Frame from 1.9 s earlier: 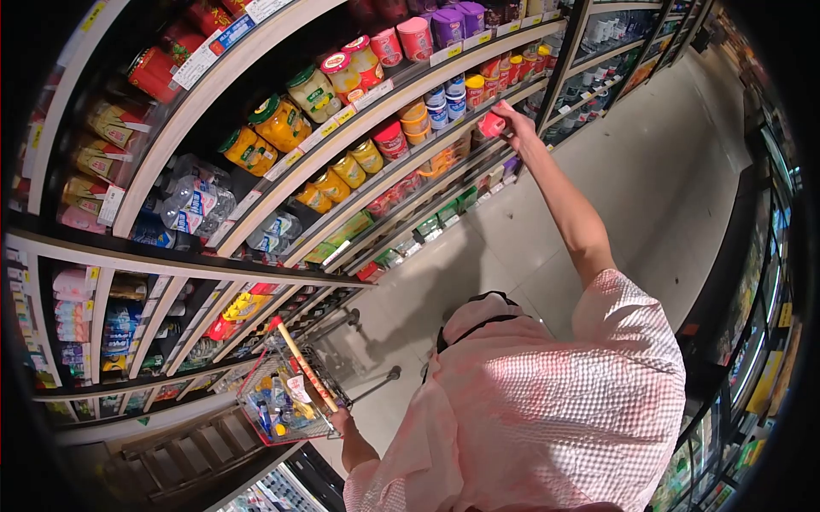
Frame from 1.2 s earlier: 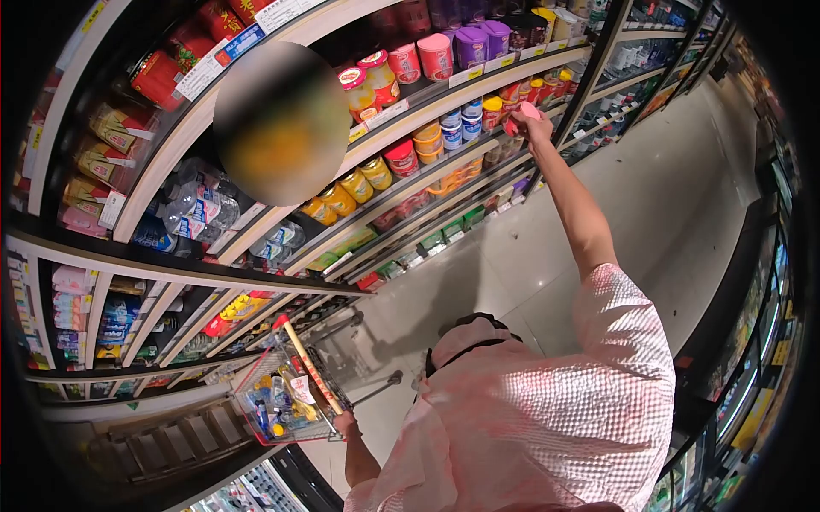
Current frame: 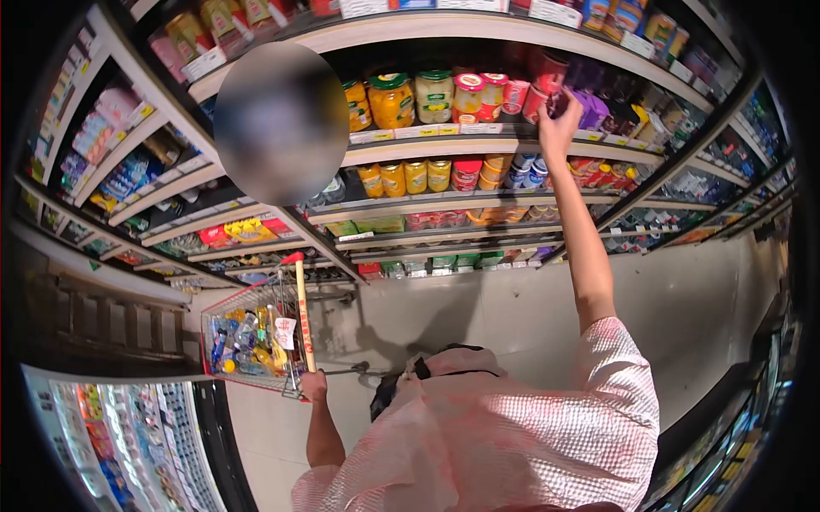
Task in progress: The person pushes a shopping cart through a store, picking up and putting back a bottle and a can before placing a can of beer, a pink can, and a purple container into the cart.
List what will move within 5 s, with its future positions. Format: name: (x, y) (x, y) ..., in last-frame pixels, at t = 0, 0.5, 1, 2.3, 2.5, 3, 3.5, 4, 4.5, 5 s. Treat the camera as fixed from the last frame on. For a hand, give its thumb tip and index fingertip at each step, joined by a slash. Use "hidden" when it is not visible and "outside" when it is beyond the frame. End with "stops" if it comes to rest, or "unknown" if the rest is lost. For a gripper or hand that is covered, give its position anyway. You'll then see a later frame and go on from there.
red-trimmed wire shopping cart: (259, 338) (265, 330) (274, 350) (300, 348) (307, 350) (340, 360) (407, 368) (447, 368) (465, 362) (498, 361)
purple cup container: hidden hidden (276, 376) hidden hidden hidden (383, 398) (376, 386) (424, 349) (570, 160)
left hand: (318, 373)/(314, 377) (321, 373)/(318, 375) (348, 380)/(347, 381) (337, 385)/(336, 369) (346, 384)/(349, 372) (370, 402)/(362, 395) (382, 401)/(384, 390) (357, 385)/(379, 370) (419, 340)/(434, 334) (605, 186)/(578, 147)
right hand: (540, 104)/(562, 92) (486, 361)/(485, 359) (440, 312)/(440, 309) (383, 323)/(389, 307) (395, 326)/(402, 310) (439, 325)/(444, 311) (495, 303)/(500, 293) (534, 290)/(543, 285) (568, 315)/(574, 318) (584, 308)/(588, 312)

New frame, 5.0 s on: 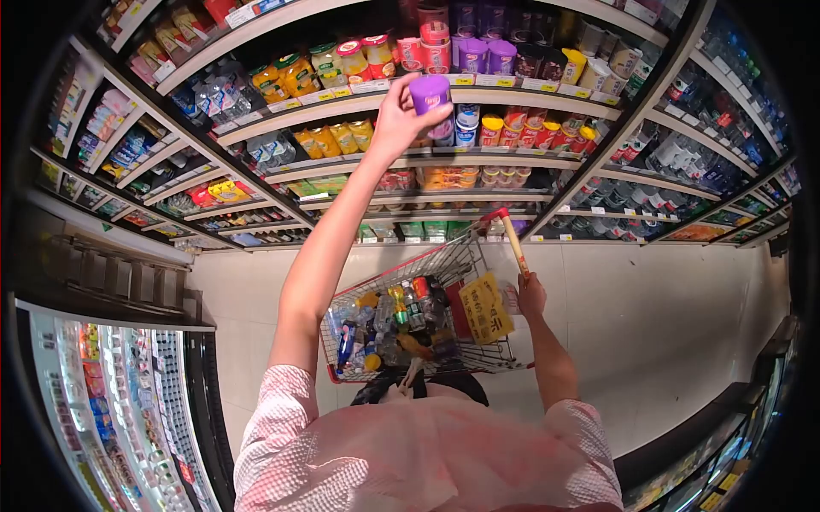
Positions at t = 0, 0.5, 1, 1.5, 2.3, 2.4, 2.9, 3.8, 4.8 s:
red-trimmed wire shopping cart: (416, 320) (437, 316) (437, 318) (431, 316) (424, 311) (425, 306) (435, 302) (434, 307) (452, 306)
purple cup container: (430, 96) (473, 28) (474, 28) hidden hidden hidden hidden (474, 29) (474, 29)
purple cup container: (443, 344) (443, 344) (443, 344) (443, 344) (443, 344) (443, 344) (451, 342) (437, 247) (480, 28)
left hand: (449, 110)/(425, 80) (494, 30)/(454, 17) (481, 40)/(458, 25) (424, 252)/(417, 237) (432, 349)/(431, 341) (445, 351)/(439, 344) (466, 339)/(438, 344) (421, 236)/(453, 250) (485, 6)/(490, 34)

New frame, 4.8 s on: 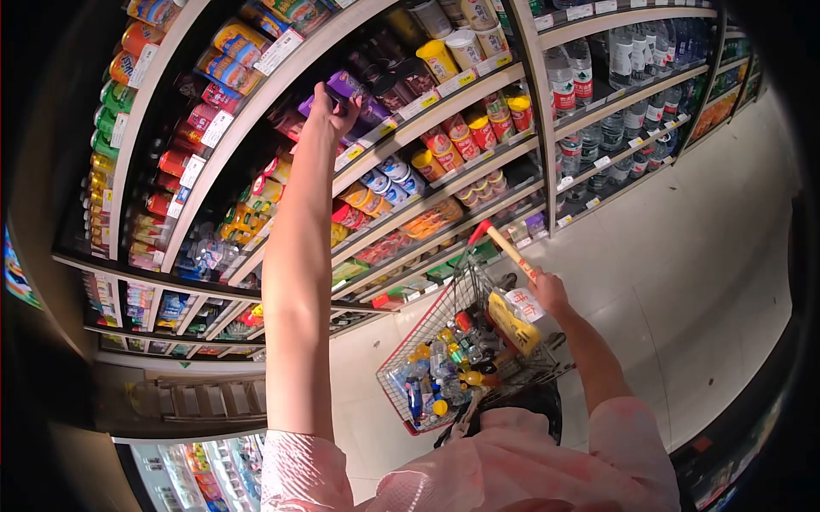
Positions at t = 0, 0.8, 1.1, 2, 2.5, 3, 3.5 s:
red-trimmed wire shopping cart: (461, 348) (457, 343) (450, 354) (454, 344) (451, 341) (446, 345) (448, 360)
purple cup container: (342, 91) hidden hidden hidden hidden (370, 75) (370, 75)
left hand: (317, 79)/(343, 97) (459, 370)/(457, 368) (470, 399)/(468, 400) (471, 315)/(454, 326) (490, 318)/(488, 325) (468, 347)/(470, 358) (479, 405)/(475, 396)

